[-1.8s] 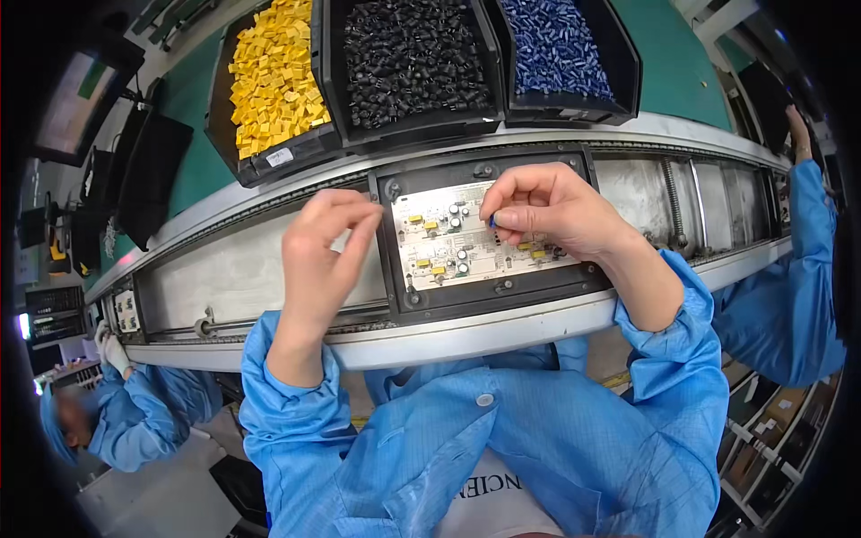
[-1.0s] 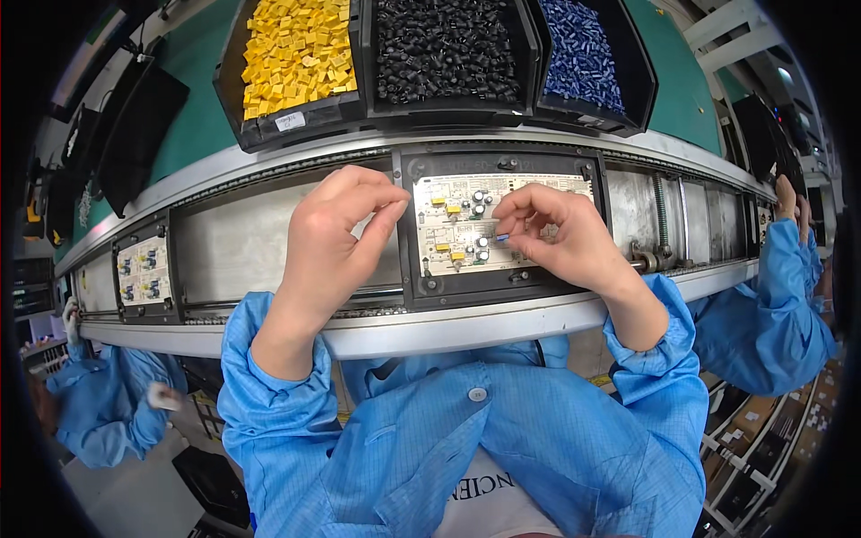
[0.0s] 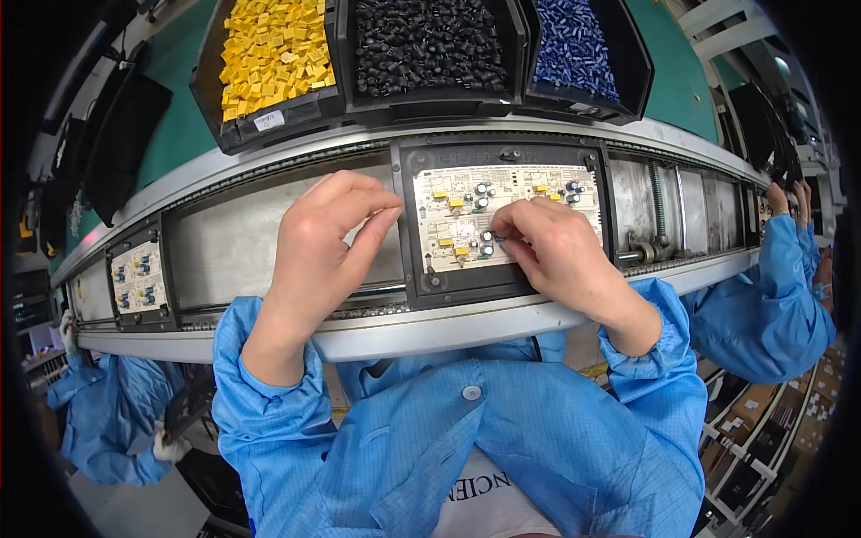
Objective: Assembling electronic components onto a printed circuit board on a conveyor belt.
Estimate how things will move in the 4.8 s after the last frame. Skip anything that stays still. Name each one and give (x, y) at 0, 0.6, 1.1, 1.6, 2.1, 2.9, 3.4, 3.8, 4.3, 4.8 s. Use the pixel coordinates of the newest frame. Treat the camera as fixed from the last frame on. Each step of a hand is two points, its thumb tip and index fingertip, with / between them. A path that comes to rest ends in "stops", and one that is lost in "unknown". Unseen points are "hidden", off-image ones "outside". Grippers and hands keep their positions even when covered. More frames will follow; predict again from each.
small black capacitor: hidden hidden hidden hidden (502, 177) (518, 193) (528, 203) (550, 191) stops
small black capacitor: hidden hidden hidden hidden hidden hidden (445, 170) (446, 177) (447, 185) (448, 192)
left hand: (386, 215)/(394, 202) (411, 247)/(426, 231) (380, 253)/(397, 244) (331, 268)/(341, 255) (428, 46)/(445, 37) (419, 41)/(433, 32) (419, 179)/(432, 163) (415, 195)/(418, 186) (427, 194)/(427, 190) (431, 200)/(438, 191)
right hand: (511, 243)/(504, 229) (532, 147)/(528, 130) (449, 46)/(438, 40) (463, 78)/(468, 63) (514, 182)/(513, 176) (519, 181)/(530, 180) (522, 184)/(536, 181) (460, 81)/(467, 69) (438, 72)/(436, 60) (545, 135)/(544, 136)

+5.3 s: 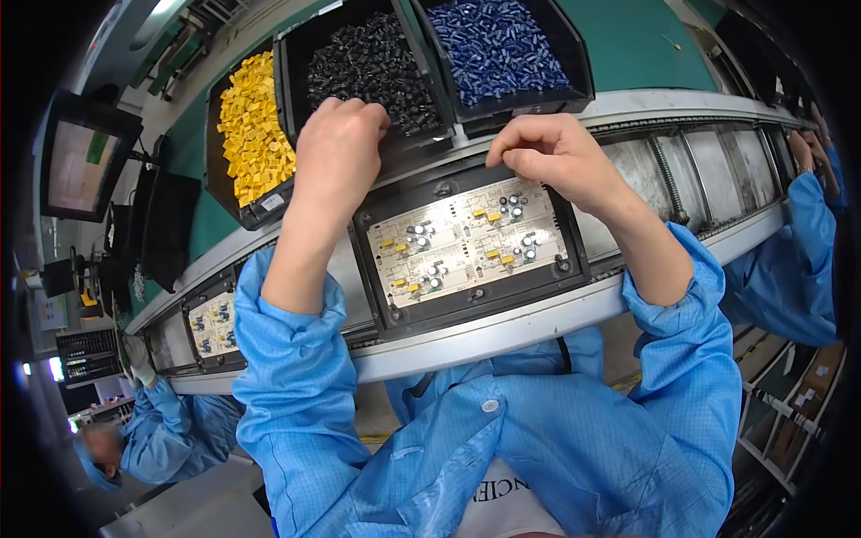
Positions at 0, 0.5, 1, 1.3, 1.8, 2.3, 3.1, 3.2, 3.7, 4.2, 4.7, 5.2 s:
circuit board in black carrier: (217, 324) (217, 324) (217, 324) (217, 324) (217, 324) (217, 324) (247, 309) (252, 305) (289, 301) (380, 266) (379, 258) (379, 258)
small black capacitor: (500, 160) (523, 221) (537, 236) (535, 241) (540, 236) (540, 236) (540, 236) hidden hidden hidden hidden hidden
small black capacitor: hidden hidden (426, 231) (440, 255) (442, 260) (449, 262) (472, 255) hidden hidden hidden hidden hidden
small blue capacitor: hidden hidden hidden hidden hidden hidden hidden hidden hidden hidden (490, 86) (472, 136)
left hand: (373, 133)/(382, 124) (390, 200)/(396, 190) (410, 234)/(419, 224) (430, 259)/(432, 251) (432, 266)/(441, 256) (438, 264)/(458, 249) (206, 305)/(198, 312) (211, 314)/(205, 319) (236, 306)/(235, 324) (308, 268)/(285, 275) (285, 168)/(289, 155) (313, 203)/(311, 192)
right hand: (507, 156)/(498, 163) (529, 222)/(522, 215) (540, 225)/(548, 221) (541, 227)/(550, 224) (525, 221)/(543, 214) (528, 217)/(544, 209) (403, 363)/(404, 328) (404, 344)/(413, 315) (501, 260)/(516, 244) (539, 115)/(546, 109) (491, 87)/(499, 80) (474, 148)/(476, 161)

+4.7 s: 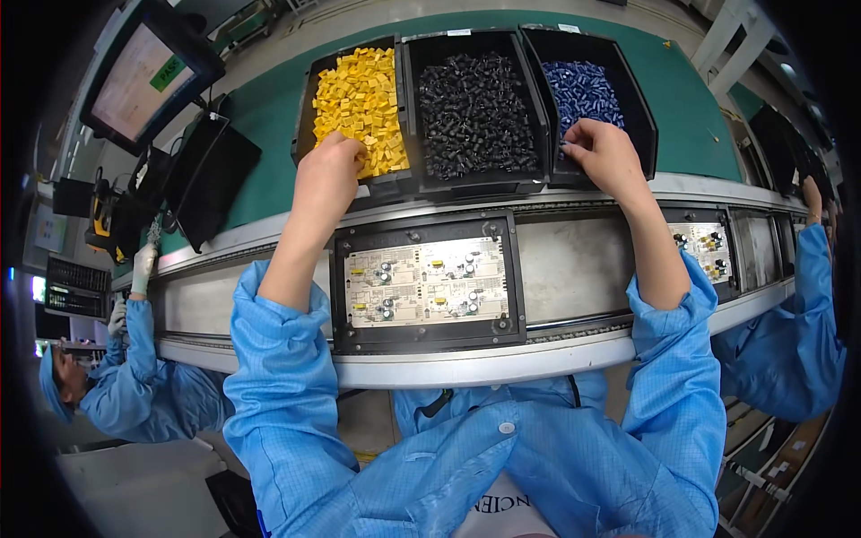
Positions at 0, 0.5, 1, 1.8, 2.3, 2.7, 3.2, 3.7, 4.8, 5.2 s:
yellow box capacitor: hidden hidden (449, 251) hidden hidden (477, 254) stops
small blue capacitor: (564, 145) (553, 183) (534, 239) hidden hidden (505, 257) (506, 262) (495, 245) stops
yellow box capacitor: hidden hidden hidden hidden hidden hidden (361, 134) (415, 223) (420, 232) (423, 234)
left hand: (354, 164)/(361, 152) (389, 206)/(392, 194) (431, 255)/(446, 242) (444, 262)/(479, 230) (317, 140)/(321, 129) (328, 142)/(330, 133) (357, 139)/(350, 130) (406, 227)/(410, 222) (420, 234)/(430, 218) (426, 237)/(435, 221)
right hand: (566, 147)/(572, 142) (564, 199)/(561, 210) (524, 250)/(524, 246) (513, 251)/(510, 241) (500, 269)/(501, 264) (489, 267)/(482, 258) (509, 269)/(502, 262) (505, 249)/(507, 247) (503, 243)/(505, 243) (507, 244)/(511, 241)

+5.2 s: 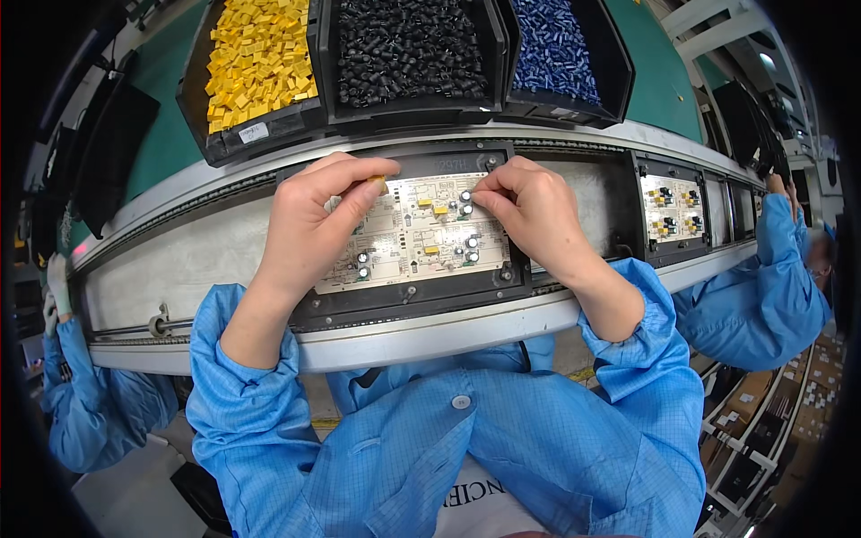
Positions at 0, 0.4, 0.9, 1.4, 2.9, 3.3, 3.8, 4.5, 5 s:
small blue capacitor: (472, 195) (509, 190) stops
yellow box capacitor: (381, 186) (421, 217) (444, 233) (464, 247) (482, 247) stops
small blue capacitor: hidden hidden hidden (545, 91) (509, 234) (515, 237) (514, 229) (506, 234) (514, 235)
yellow box capacitor: hidden hidden hidden hidden hidden hidden hidden (308, 165) (364, 205)
left hand: (380, 190)/(391, 169) (408, 227)/(416, 209) (430, 241)/(444, 237) (445, 248)/(456, 242) (253, 81)/(253, 62) (250, 68)/(255, 58) (272, 138)/(280, 120) (305, 170)/(313, 150) (355, 203)/(366, 189)
right hand: (480, 196)/(483, 192) (538, 92)/(537, 81) (523, 66)/(526, 63) (549, 95)/(549, 91) (513, 240)/(502, 227) (516, 243)/(508, 232) (520, 234)/(520, 225) (517, 238)/(514, 227) (542, 135)/(542, 125)

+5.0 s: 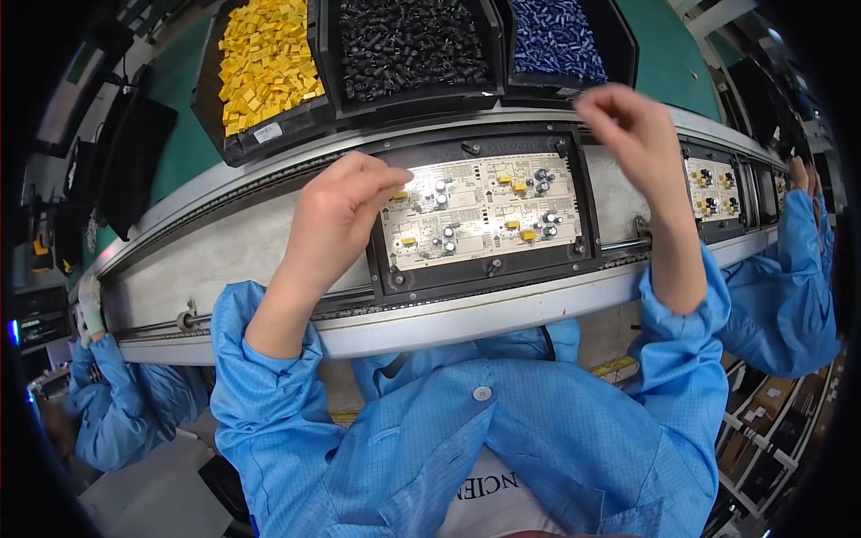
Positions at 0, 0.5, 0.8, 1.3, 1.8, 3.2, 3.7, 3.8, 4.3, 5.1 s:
yellow box capacitor: (401, 192) (405, 190) (408, 196) (407, 202) (415, 201) stops
small blue capacitor: hidden hidden (541, 55) (534, 57) (526, 59) (503, 67) (496, 73) (489, 84) (479, 182) (459, 187)
left hand: (391, 191)/(402, 176) (400, 197)/(403, 183) (397, 203)/(400, 188) (396, 208)/(399, 196) (402, 204)/(407, 192) (406, 207)/(409, 198) (412, 205)/(416, 200) (412, 207)/(418, 202) (252, 103)/(253, 92) (241, 93)/(237, 94)
right hand: (580, 113)/(579, 104) (540, 68)/(541, 62) (550, 59)/(553, 59) unknown

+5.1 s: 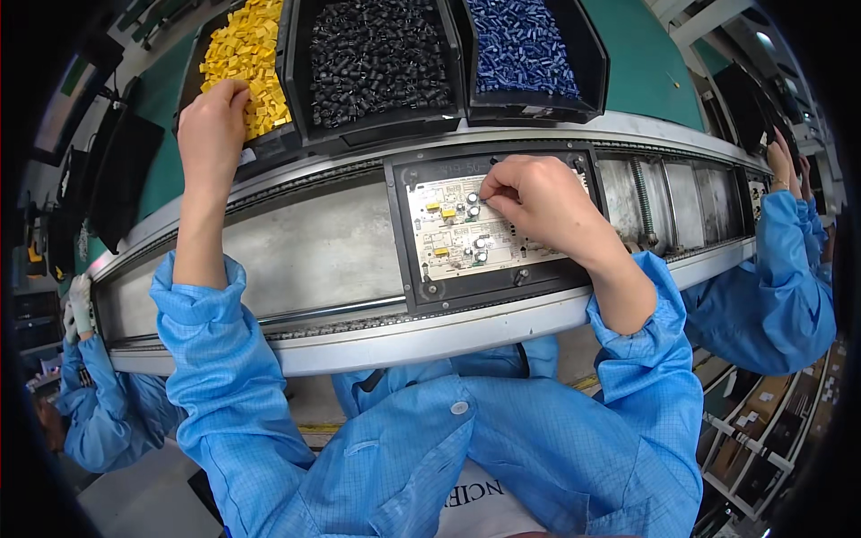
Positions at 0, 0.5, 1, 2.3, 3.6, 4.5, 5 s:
small blue capacitor: (482, 198) (394, 215) stops
yellow box capacitor: hidden hidden hidden (353, 277) (377, 271) (386, 273) (390, 274)
small blue capacitor: hidden hidden hidden (433, 231) (437, 240) (435, 243) (433, 254)
left hand: (245, 94)/(240, 95) (330, 230)/(346, 213) (384, 286)/(395, 274) (339, 285)/(344, 274) (362, 280)/(364, 270) (374, 275)/(375, 271) (366, 232)/(362, 228)
right hand: (496, 199)/(491, 190) (494, 194)/(490, 179) (491, 73)/(495, 59) (435, 230)/(426, 228) (444, 243)/(436, 235) (443, 246)/(434, 237) (445, 254)/(441, 243)

